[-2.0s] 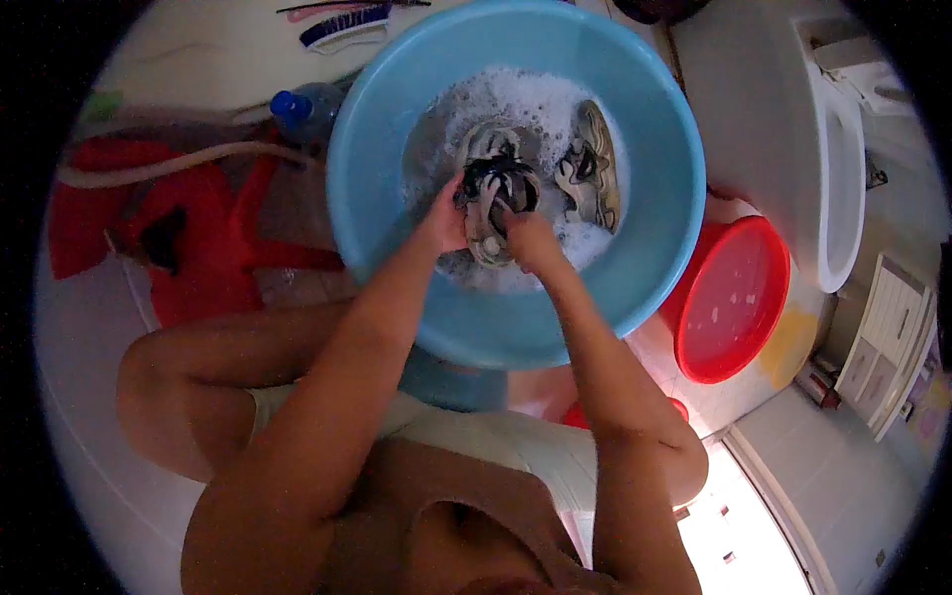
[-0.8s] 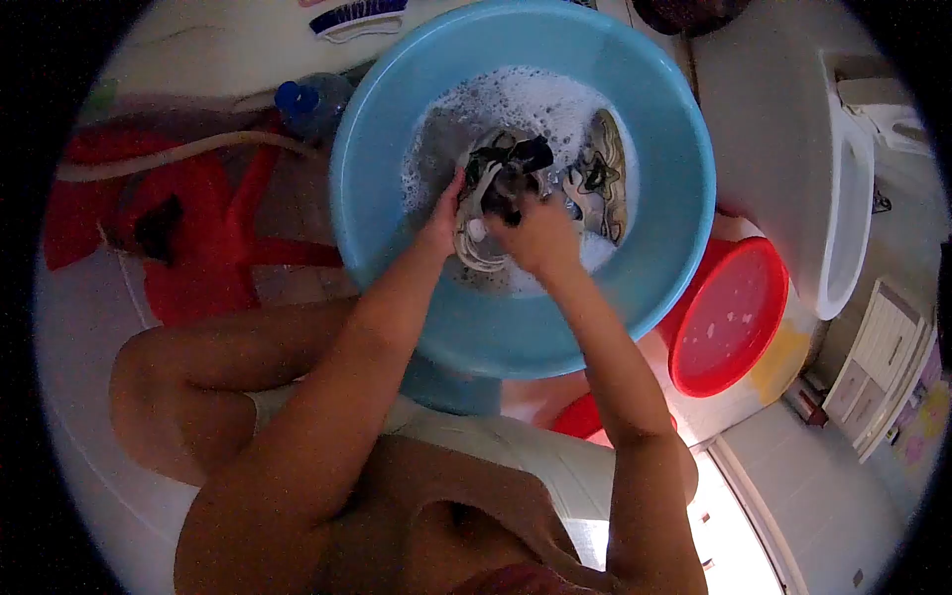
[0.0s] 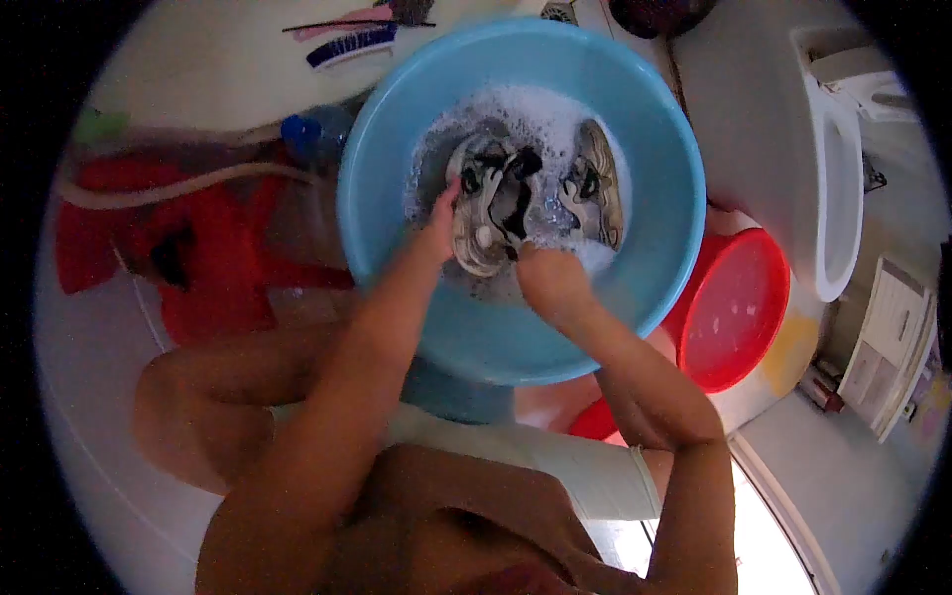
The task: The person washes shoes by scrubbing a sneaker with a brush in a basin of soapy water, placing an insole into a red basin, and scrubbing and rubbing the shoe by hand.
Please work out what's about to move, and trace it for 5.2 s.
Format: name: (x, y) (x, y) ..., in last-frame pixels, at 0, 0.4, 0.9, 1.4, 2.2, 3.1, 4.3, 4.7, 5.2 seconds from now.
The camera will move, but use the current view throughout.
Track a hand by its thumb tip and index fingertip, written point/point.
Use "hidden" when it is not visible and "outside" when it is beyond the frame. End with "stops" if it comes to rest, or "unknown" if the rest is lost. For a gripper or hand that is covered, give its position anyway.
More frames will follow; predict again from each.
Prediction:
white sneaker with black laces: (488, 201) (487, 179) (558, 133) (628, 125) (548, 214) (549, 167) (549, 198) (546, 197) (575, 218)
white-handled scrub brush: (521, 245) (528, 231) (566, 240) (580, 243) hidden hidden hidden hidden hidden
left hand: (457, 177)/(489, 189) (452, 152)/(477, 152) (517, 120)/(521, 113) (584, 109)/(577, 95) (532, 193)/(531, 195) (493, 159)/(495, 164) (478, 157)/(488, 166) (459, 181)/(461, 186) (528, 149)/(539, 159)
right hand: (528, 254)/(528, 247) (541, 250)/(535, 232) (561, 181)/(557, 217) (565, 190)/(554, 199) (583, 194)/(547, 188) (530, 162)/(580, 165) (540, 188)/(587, 201) (541, 186)/(588, 195) (564, 264)/(638, 201)

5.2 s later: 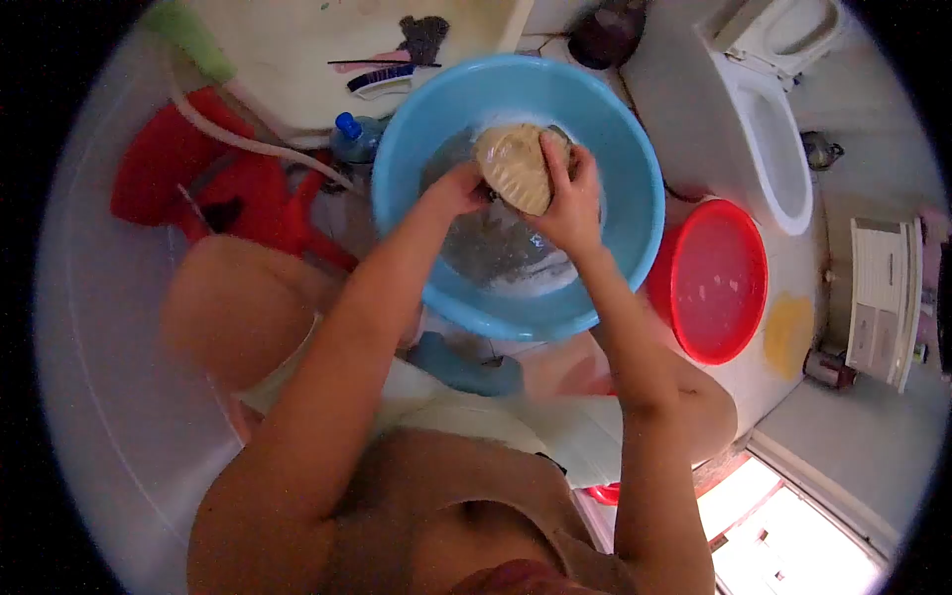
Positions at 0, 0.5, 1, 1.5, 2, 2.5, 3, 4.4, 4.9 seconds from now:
white sneaker with black laces: (518, 167) (537, 162) (549, 198) (527, 215) (694, 256) (717, 296) (733, 268) stops
white sneaker with black laces: (572, 184) (572, 184) (572, 184) (572, 184) (572, 184) (572, 184) (572, 184) (525, 181) (519, 187)
left hand: (495, 154)/(504, 161) (523, 129)/(544, 130) (491, 211)/(512, 210) (480, 212)/(502, 210) (551, 207)/(549, 209) (523, 234)/(522, 230) (554, 217)/(548, 211) (504, 200)/(501, 196) (518, 205)/(515, 199)
right hand: (518, 203)/(547, 138) (517, 218)/(578, 148) (526, 189)/(595, 173) (491, 222)/(547, 199) (674, 252)/(680, 272) (705, 285)/(714, 309) (701, 237)/(721, 236) (575, 225)/(566, 227) (576, 213)/(562, 215)

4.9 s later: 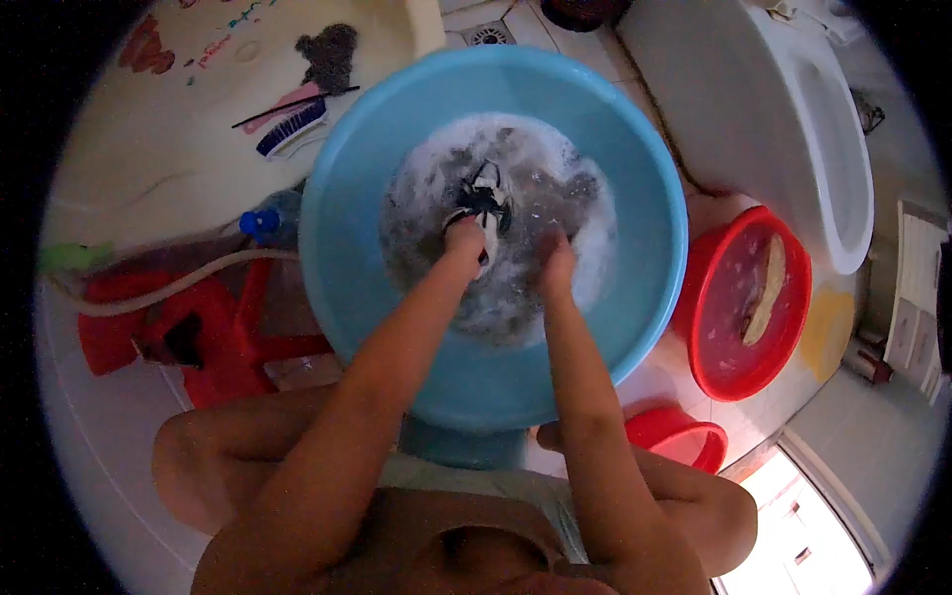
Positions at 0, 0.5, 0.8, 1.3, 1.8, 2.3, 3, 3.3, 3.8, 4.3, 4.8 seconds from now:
white sneaker with black laces: (480, 211) (497, 239) (502, 250) (538, 245) (538, 249) (541, 240) (528, 230) (515, 235) (504, 304) (470, 312) (471, 278)
left hand: (482, 235)/(482, 222) (468, 238)/(484, 232) (479, 239)/(492, 237) (484, 222)/(489, 211) (480, 225)/(484, 229) (438, 237)/(452, 237) (487, 222)/(498, 223) (462, 217)/(484, 219) (524, 273)/(535, 240) (505, 308)/(514, 278) (402, 252)/(414, 236)
right hand: (562, 228)/(547, 226) (531, 218)/(502, 219) (524, 235)/(521, 225) (564, 253)/(549, 244) (567, 253)/(548, 241) (564, 245)/(572, 229) (533, 241)/(568, 210) (532, 286)/(567, 204) (517, 330)/(522, 256) (350, 205)/(360, 160) (247, 193)/(260, 219)

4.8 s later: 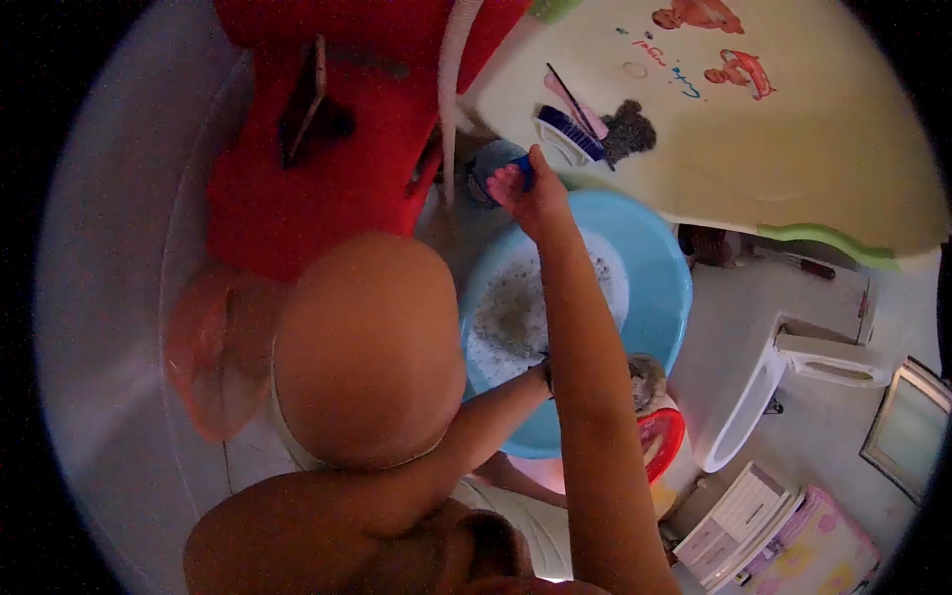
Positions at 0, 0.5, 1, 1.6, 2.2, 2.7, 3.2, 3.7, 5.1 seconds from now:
white sneaker with black laces: (632, 381) (627, 367) (598, 362) (608, 409) (595, 408) (593, 431) (619, 423) (618, 425) (629, 411)
left hand: (575, 318)/(576, 311) (548, 293)/(550, 292) (587, 339)/(587, 342) (628, 393)/(627, 405) (609, 406)/(623, 380) (628, 408)/(630, 398) (617, 421)/(619, 416) (615, 427)/(622, 421) (612, 430)/(629, 408)
right hand: (538, 146)/(510, 167) (539, 150)/(513, 167) (551, 189)/(522, 203) (658, 426)/(640, 419) (656, 458)/(655, 443) (653, 401)/(644, 392) (655, 424)/(665, 412) (656, 432)/(656, 426) (612, 449)/(638, 430)

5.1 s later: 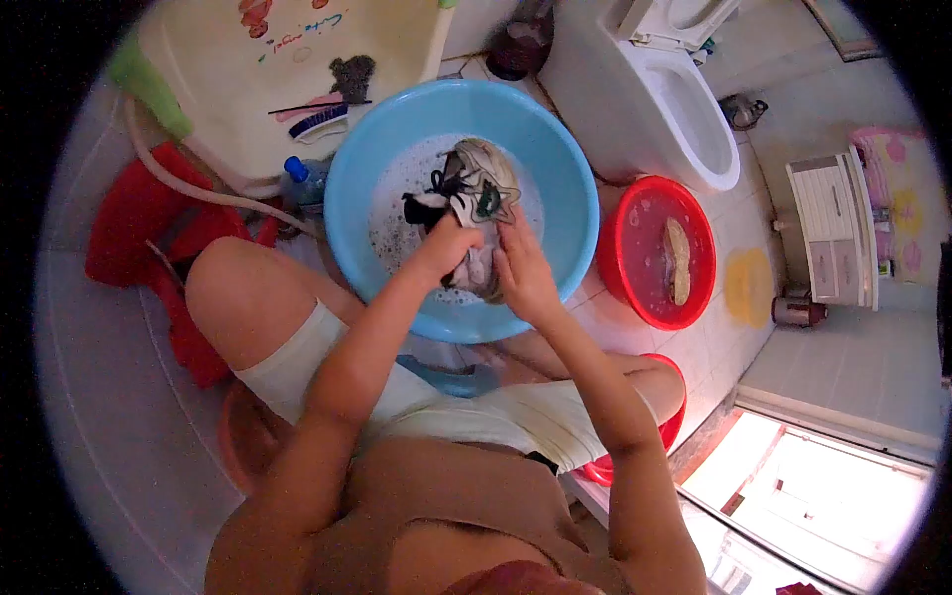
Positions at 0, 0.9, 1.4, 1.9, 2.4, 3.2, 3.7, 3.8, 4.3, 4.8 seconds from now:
white sneaker with black laces: (476, 213) (495, 230) (474, 236) (481, 231) (486, 265) (473, 227) (493, 223) (475, 214) (443, 254) (459, 238)
left hand: (481, 240)/(490, 211) (433, 191)/(484, 204) (487, 234)/(498, 238) (488, 259)/(492, 263) (497, 265)/(500, 257) (473, 226)/(485, 227) (465, 208)/(481, 206) (447, 203)/(463, 198) (468, 219)/(482, 208) (499, 218)/(512, 213)
right hand: (504, 254)/(505, 216) (557, 196)/(557, 187) (541, 220)/(535, 202) (553, 261)/(537, 232) (458, 222)/(435, 197) (551, 226)/(552, 201) (495, 219)/(507, 181) (476, 247)/(488, 207) (314, 174)/(334, 179) (281, 153)/(286, 173)

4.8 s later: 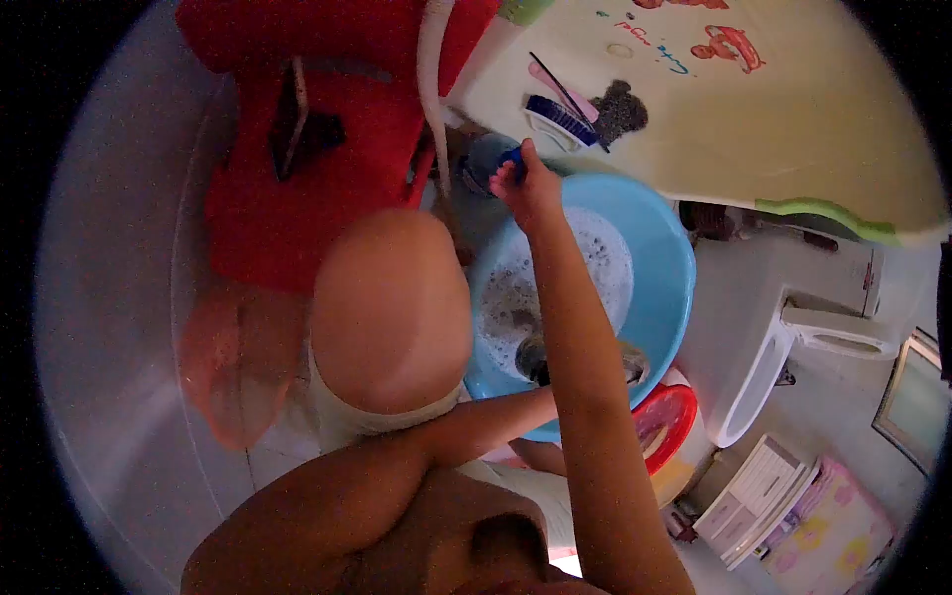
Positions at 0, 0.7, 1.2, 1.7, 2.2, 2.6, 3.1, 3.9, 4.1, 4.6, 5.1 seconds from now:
white sneaker with black laces: (573, 361) (570, 357) (581, 444) (578, 437) (586, 437) (606, 422) (629, 401) (641, 439) (645, 448) (642, 436) (624, 430)
left hand: (615, 387)/(622, 387) (581, 388)/(575, 384) (603, 428)/(612, 416) (598, 442)/(610, 436) (582, 437)/(595, 434) (630, 417)/(627, 419) (631, 391)/(634, 393) (644, 399)/(652, 409) (657, 414)/(658, 421) (659, 417)/(661, 420) (607, 449)/(599, 434)
right hand: (530, 139)/(510, 159) (649, 282)/(627, 287) (645, 424)/(637, 410) (626, 417)/(617, 407) (609, 428)/(606, 425) (600, 435)/(607, 428) (575, 461)/(628, 452) (588, 468)/(639, 440) (570, 475)/(625, 449) (610, 488)/(647, 468) (663, 428)/(679, 418)

